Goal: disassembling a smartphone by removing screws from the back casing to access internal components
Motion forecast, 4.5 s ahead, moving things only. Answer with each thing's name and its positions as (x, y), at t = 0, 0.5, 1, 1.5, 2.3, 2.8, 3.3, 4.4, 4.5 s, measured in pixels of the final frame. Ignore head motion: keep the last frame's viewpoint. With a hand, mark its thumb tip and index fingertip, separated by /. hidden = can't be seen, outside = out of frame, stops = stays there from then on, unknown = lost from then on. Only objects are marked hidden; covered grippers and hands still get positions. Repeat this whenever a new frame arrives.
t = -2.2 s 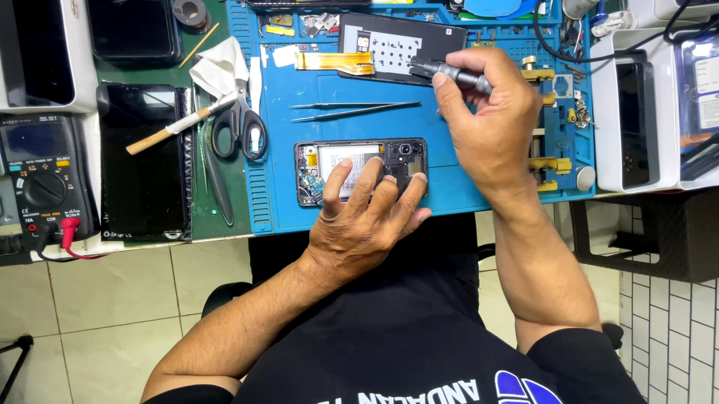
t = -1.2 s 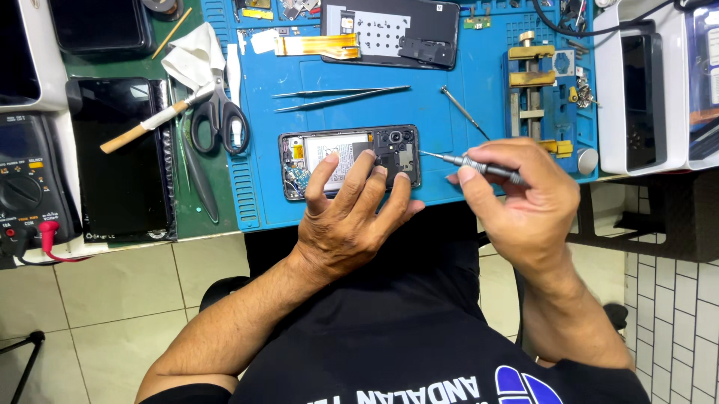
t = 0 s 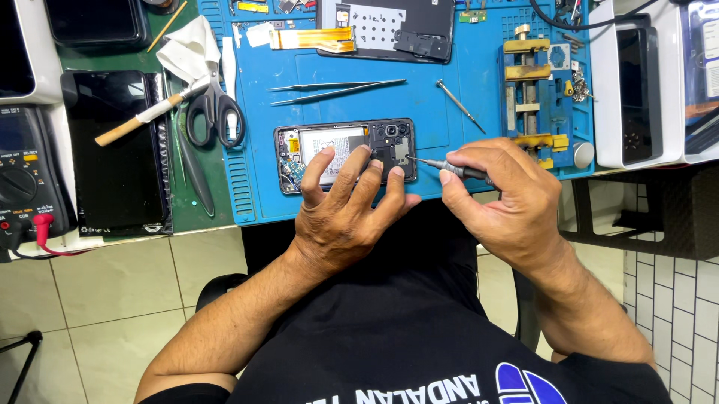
gray precision screwdriver: (460, 169) (460, 169) (459, 169) (457, 167) (421, 144) (415, 140) (422, 148) (423, 148) (430, 141)
left hand: (420, 193)/(397, 180) (420, 195)/(396, 180) (419, 194)/(397, 181) (418, 195)/(395, 180) (417, 192)/(394, 179) (415, 194)/(396, 181) (416, 189)/(407, 172) stops
right hand: (443, 167)/(451, 158) (443, 166)/(452, 155) (441, 167)/(451, 156) (441, 164)/(448, 155) (421, 156)/(387, 107) (415, 153)/(399, 126) (425, 165)/(383, 106) (418, 159)/(395, 124) (417, 149)/(408, 117)

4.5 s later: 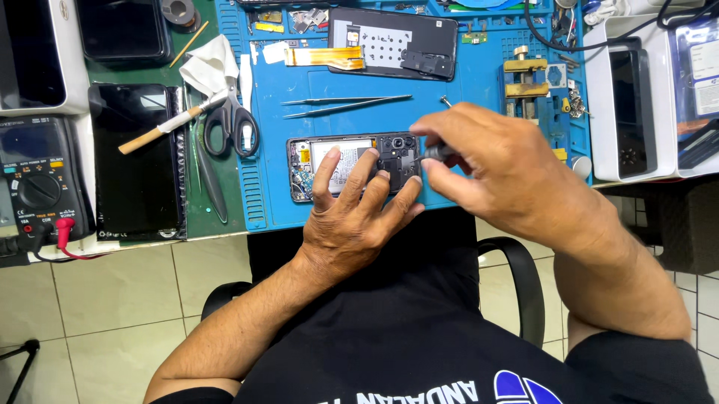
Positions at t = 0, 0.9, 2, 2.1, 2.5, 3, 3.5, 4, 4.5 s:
gray precision screwdriver: (438, 153) (427, 62) (460, 171) (460, 171) (459, 172) (459, 173) (460, 173) (471, 173) (470, 170)
right hand: (426, 160)/(417, 130) (409, 60)/(416, 48) (445, 173)/(453, 162) (444, 173)/(452, 162) (444, 173)/(453, 162) (443, 174)/(451, 163) (443, 175)/(452, 164) (455, 172)/(465, 166) (453, 166)/(461, 161)

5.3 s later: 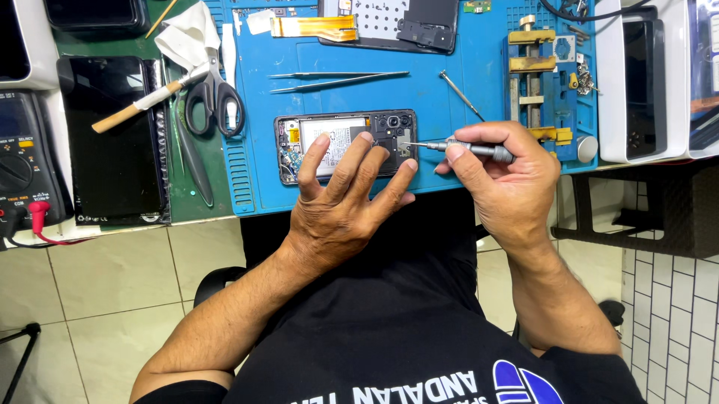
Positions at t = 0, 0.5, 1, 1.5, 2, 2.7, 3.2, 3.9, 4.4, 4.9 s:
gray precision screwdriver: (465, 148) (473, 181) (465, 187) (462, 188) (461, 177) (446, 166) (434, 157) (439, 155) hidden hidden
left hand: (416, 190)/(411, 162) (417, 189)/(405, 170) (417, 190)/(405, 171) (418, 190)/(405, 171) (417, 190)/(403, 171) (414, 191)/(401, 173) (414, 193)/(400, 173) (413, 193)/(399, 175) stops
right hand: (448, 146)/(458, 138) (460, 178)/(472, 172) (451, 184)/(462, 178) (451, 188)/(460, 182) (448, 171)/(457, 166) (415, 167)/(422, 126) (422, 176)/(403, 121) (419, 175)/(417, 127) (415, 158)/(430, 145) (425, 171)/(404, 131)

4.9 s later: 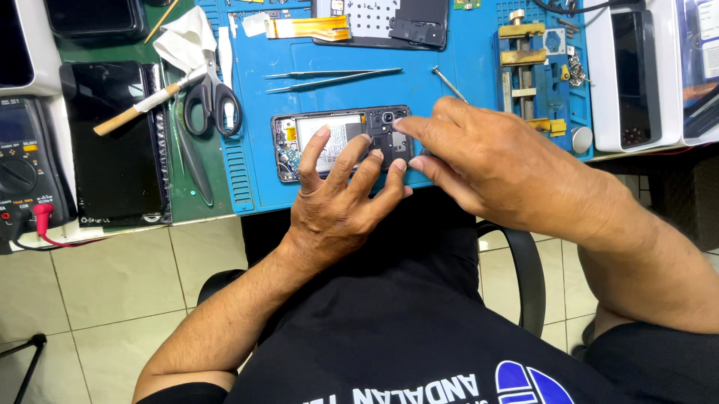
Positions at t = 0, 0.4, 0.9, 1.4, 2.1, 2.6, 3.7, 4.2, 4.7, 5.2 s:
gray precision screwdriver: hidden hidden (435, 147) (427, 131) hidden hidden hidden hidden (401, 135) (436, 58)
right hand: (421, 162)/(399, 123) (421, 163)/(398, 123) (431, 158)/(412, 121) (418, 137)/(416, 111) (392, 141)/(386, 126) (389, 125)/(422, 128) (396, 138)/(386, 114) (393, 145)/(390, 96) (392, 144)/(379, 108) (414, 65)/(420, 33)

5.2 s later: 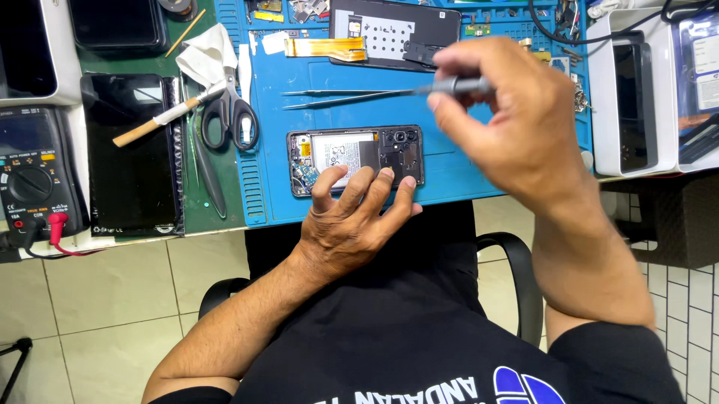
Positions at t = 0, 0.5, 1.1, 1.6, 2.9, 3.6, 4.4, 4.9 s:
gray precision screwdriver: (454, 86) (445, 32) (468, 57) (454, 169) (434, 182) (401, 176) hidden hidden
left hand: (419, 201)/(408, 186) (420, 200)/(409, 185) (420, 202)/(408, 185) (406, 205)/(396, 199) (414, 206)/(389, 205) (408, 197)/(393, 192) (411, 207)/(387, 205) (400, 200)/(385, 222)
right hand: (432, 92)/(440, 63) (426, 32)/(435, 16) (445, 49)/(457, 42) (441, 162)/(451, 153) (417, 183)/(424, 176) (407, 191)/(368, 155) (384, 184)/(402, 169) (397, 196)/(360, 147)

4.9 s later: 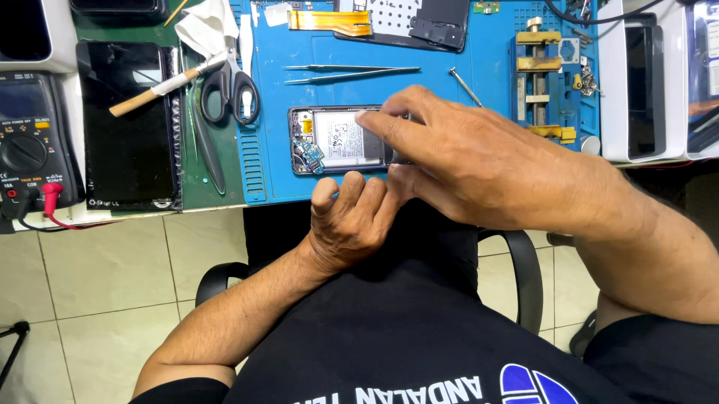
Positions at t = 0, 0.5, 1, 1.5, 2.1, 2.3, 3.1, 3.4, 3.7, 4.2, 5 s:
gray precision screwdriver: hidden hidden hidden hidden hidden hidden (422, 144) (439, 131) (487, 98) (485, 124) (488, 125)
left hand: (403, 177)/(386, 200) (403, 176)/(396, 170) (411, 178)/(395, 173) (413, 185)/(392, 178) (413, 183)/(387, 194) (414, 180)/(386, 193) (413, 182)/(396, 167) (414, 183)/(399, 161) (414, 187)/(389, 163) (412, 183)/(390, 146) (409, 159)/(390, 141)
right hand: (400, 172)/(363, 120) (404, 169)/(367, 136) (398, 164)/(383, 141) (389, 162)/(406, 151) (385, 164)/(401, 142) (383, 153)/(408, 151) (407, 155)/(405, 128) (428, 136)/(428, 86) (475, 101)/(491, 55) (481, 120)/(501, 82) (487, 117)/(513, 84)

